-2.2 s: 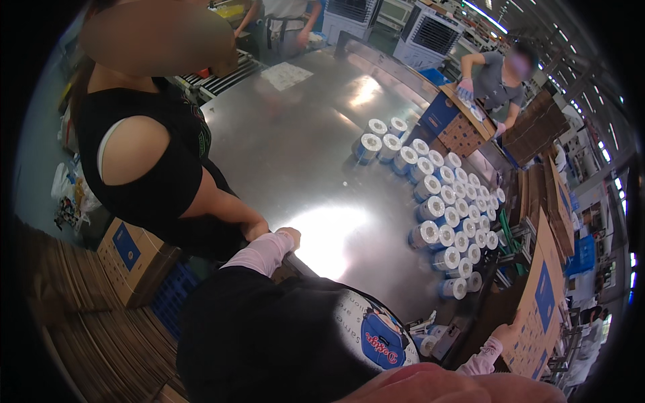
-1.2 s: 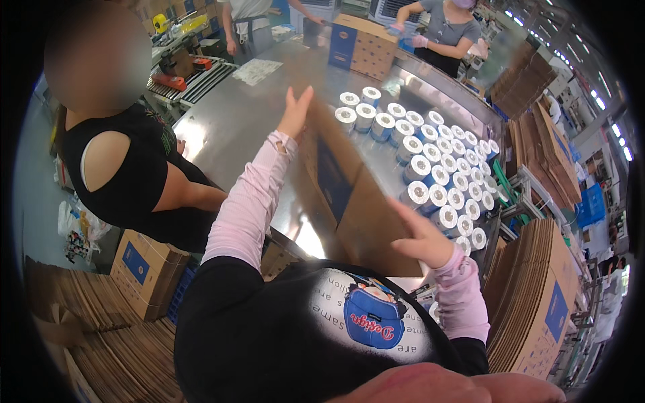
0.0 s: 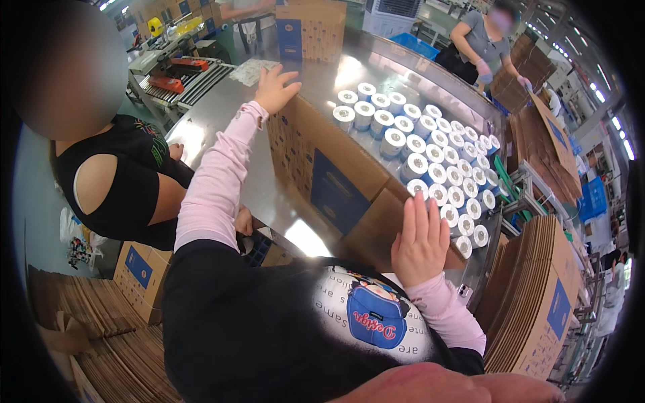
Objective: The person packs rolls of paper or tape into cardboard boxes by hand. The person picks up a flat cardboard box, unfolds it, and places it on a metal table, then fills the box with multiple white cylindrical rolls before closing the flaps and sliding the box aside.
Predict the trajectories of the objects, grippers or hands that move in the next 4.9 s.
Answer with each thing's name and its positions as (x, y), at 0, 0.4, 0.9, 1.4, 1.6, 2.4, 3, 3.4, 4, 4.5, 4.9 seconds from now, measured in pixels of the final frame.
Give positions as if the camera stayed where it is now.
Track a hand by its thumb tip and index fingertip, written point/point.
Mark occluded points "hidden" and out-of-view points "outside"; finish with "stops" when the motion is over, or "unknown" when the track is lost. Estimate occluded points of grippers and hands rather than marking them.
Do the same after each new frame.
brown cardboard box with blue label: (343, 186) (348, 182) (387, 203) (382, 208) (418, 228) (367, 192) (365, 220) (380, 215) (377, 221) (369, 234) (380, 235)
left hand: (299, 89)/(295, 73) (273, 74)/(253, 70) (306, 229)/(305, 205) (301, 142)/(293, 128) (316, 219)/(314, 215) (441, 269)/(432, 253) (294, 164)/(295, 168) (333, 139)/(338, 139) (364, 185)/(373, 155) (361, 193)/(344, 179) (411, 198)/(418, 190)
right hand: (410, 232)/(412, 201) (410, 232)/(415, 232) (388, 246)/(389, 241) (423, 237)/(434, 210) (485, 249)/(492, 239) (467, 198)/(470, 185) (439, 247)/(447, 235) (456, 212)/(460, 208) (414, 222)/(433, 192) (412, 221)/(422, 223) (406, 221)/(413, 220)

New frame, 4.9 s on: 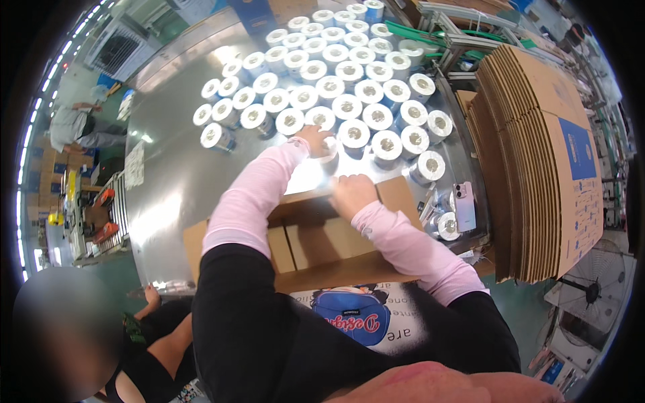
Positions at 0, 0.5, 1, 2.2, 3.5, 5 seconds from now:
brown cardboard box with blue label: (317, 237) (303, 225) stops
pair of wrapped paper rolls: (322, 136) (319, 141) (259, 159) (329, 232) stops
pair of wrapped paper rolls: (421, 154) (384, 141) (407, 87) (358, 218) stops
pair of wrapped paper rolls: hidden hidden hidden (338, 138) (247, 256) hidden
pair of wrapped paper rolls: hidden hidden hidden (429, 138) (306, 234) (306, 252)
left hand: (329, 152)/(330, 134) (321, 145)/(320, 138) (274, 178)/(277, 144) (339, 153)/(348, 135) (249, 267)/(251, 254) (331, 143)/(325, 133)
right hand: (332, 198)/(338, 191) (386, 147)/(375, 142) (406, 107)/(406, 81) (427, 146)/(430, 124) (303, 231)/(294, 227) (393, 159)/(393, 158)

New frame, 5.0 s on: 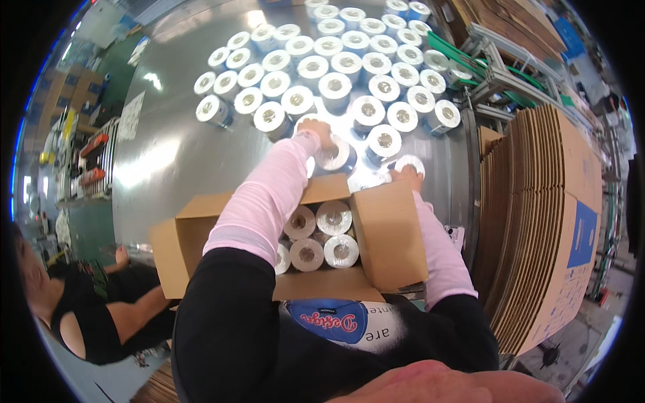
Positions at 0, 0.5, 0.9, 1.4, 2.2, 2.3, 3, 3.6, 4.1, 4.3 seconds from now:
pair of wrapped paper rolls: (322, 143) (222, 251) (225, 249) (223, 248) (219, 245) (219, 245) (219, 245) (219, 245) (219, 245) hidden
pair of wrapped paper rolls: (401, 173) (327, 217) (264, 240) (260, 242) (260, 242) (260, 242) hidden hidden hidden hidden
pair of wrapped paper rolls: hidden hidden hidden (264, 115) (280, 244) (279, 247) (291, 240) stops
pair of wrapped paper rolls: hidden hidden hidden (383, 150) (333, 241) (329, 242) (330, 227) stops
pair of wrapped paper rolls: hidden hidden hidden hidden hidden hidden (349, 128) (335, 128) (217, 252) (200, 256)
pair of wrapped paper rolls: hidden hidden hidden hidden hidden hidden (417, 121) (393, 133) (351, 156) (239, 252)
left hand: (332, 146)/(328, 133) (193, 259)/(200, 241) (227, 242)/(235, 231) (273, 120)/(264, 106) (270, 256)/(274, 242) (272, 260)/(277, 247) (347, 139)/(359, 127) (341, 131)/(333, 118) (191, 246)/(196, 225) (208, 269)/(208, 252)
right hand: (393, 178)/(393, 176) (310, 218)/(296, 211) (258, 259)/(242, 241) (374, 155)/(377, 142) (356, 241)/(340, 230) (345, 249)/(333, 238) (422, 126)/(411, 111) (395, 178)/(398, 174) (364, 158)/(344, 146) (245, 267)/(232, 254)

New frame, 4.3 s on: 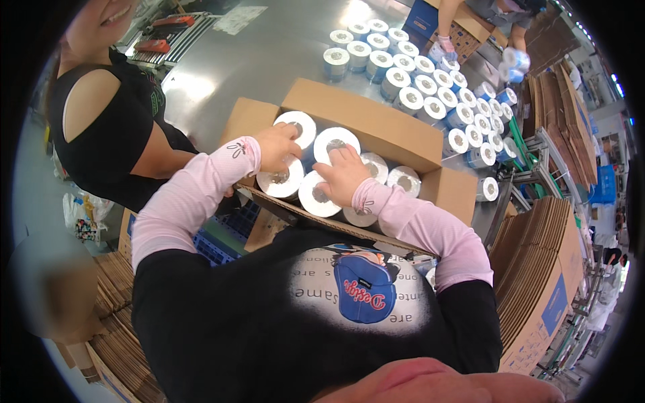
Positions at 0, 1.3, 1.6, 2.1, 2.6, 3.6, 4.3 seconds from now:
brown cardboard box with blue label: (343, 169) (343, 169) (343, 169) (343, 169) (343, 169) (349, 176) (363, 167)
pair of wrapped paper rolls: hidden (397, 98) (384, 120) (415, 136) (374, 190) (380, 198) hidden
pair of wrapped paper rolls: hidden (440, 139) (429, 180) (506, 157) (412, 205) (414, 221) hidden
left hand: (285, 168)/(297, 154) (405, 109)/(400, 96) (397, 121)/(391, 109) (406, 131)/(417, 122) (367, 206)/(378, 194) (271, 115)/(265, 85) (331, 170)/(329, 139)
right hand: (329, 186)/(323, 168) (432, 144)/(437, 135) (422, 190)/(427, 184) (514, 168)/(509, 158) (412, 196)/(402, 184) (407, 234)/(405, 212) (412, 149)/(416, 149)

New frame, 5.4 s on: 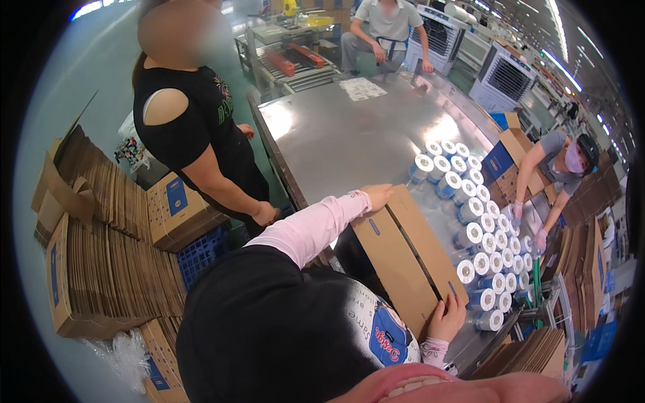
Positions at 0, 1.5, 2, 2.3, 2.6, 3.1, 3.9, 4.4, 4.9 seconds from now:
brown cardboard box with blue label: (403, 257) (413, 259) (410, 254) (410, 257) (394, 239) (368, 140) (379, 70) stops
left hand: (392, 192)/(390, 187) (403, 230)/(409, 211) (379, 246)/(396, 222) (381, 241)/(401, 222) (380, 248)/(404, 233) (366, 127)/(376, 113) (328, 230)/(330, 226) (323, 221)/(325, 214) (319, 218)/(317, 215)
right hand: (443, 305)/(453, 295) (461, 305)/(470, 297) (451, 312)/(469, 303) (456, 322)/(467, 325) (451, 297)/(451, 299) (387, 165)/(380, 164) (375, 315)/(373, 321) outside outside

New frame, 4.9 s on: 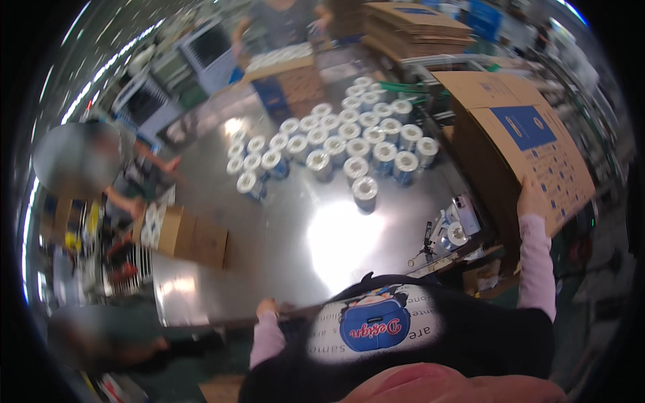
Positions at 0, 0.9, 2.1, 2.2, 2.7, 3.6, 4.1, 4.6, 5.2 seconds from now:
brown cardboard box with blue label: (522, 141) (236, 241) (230, 187) (247, 180) (280, 168) (309, 227) (295, 246) (318, 230) (332, 239)
left hand: (280, 302)/(276, 301) (348, 273)/(298, 250) (217, 230)/(217, 226) (232, 228)/(233, 223) (287, 256)/(280, 242) (228, 216)/(211, 197) (205, 227)/(186, 223) (295, 331)/(287, 294) (250, 238)/(232, 232)
right hand: (530, 190)/(529, 178) (279, 235)/(271, 228) (308, 190)/(315, 200) (326, 190)/(332, 200) (380, 208)/(382, 202) (372, 183)/(357, 155) (384, 226)/(385, 224) (374, 259)/(377, 250) (385, 207)/(368, 188)

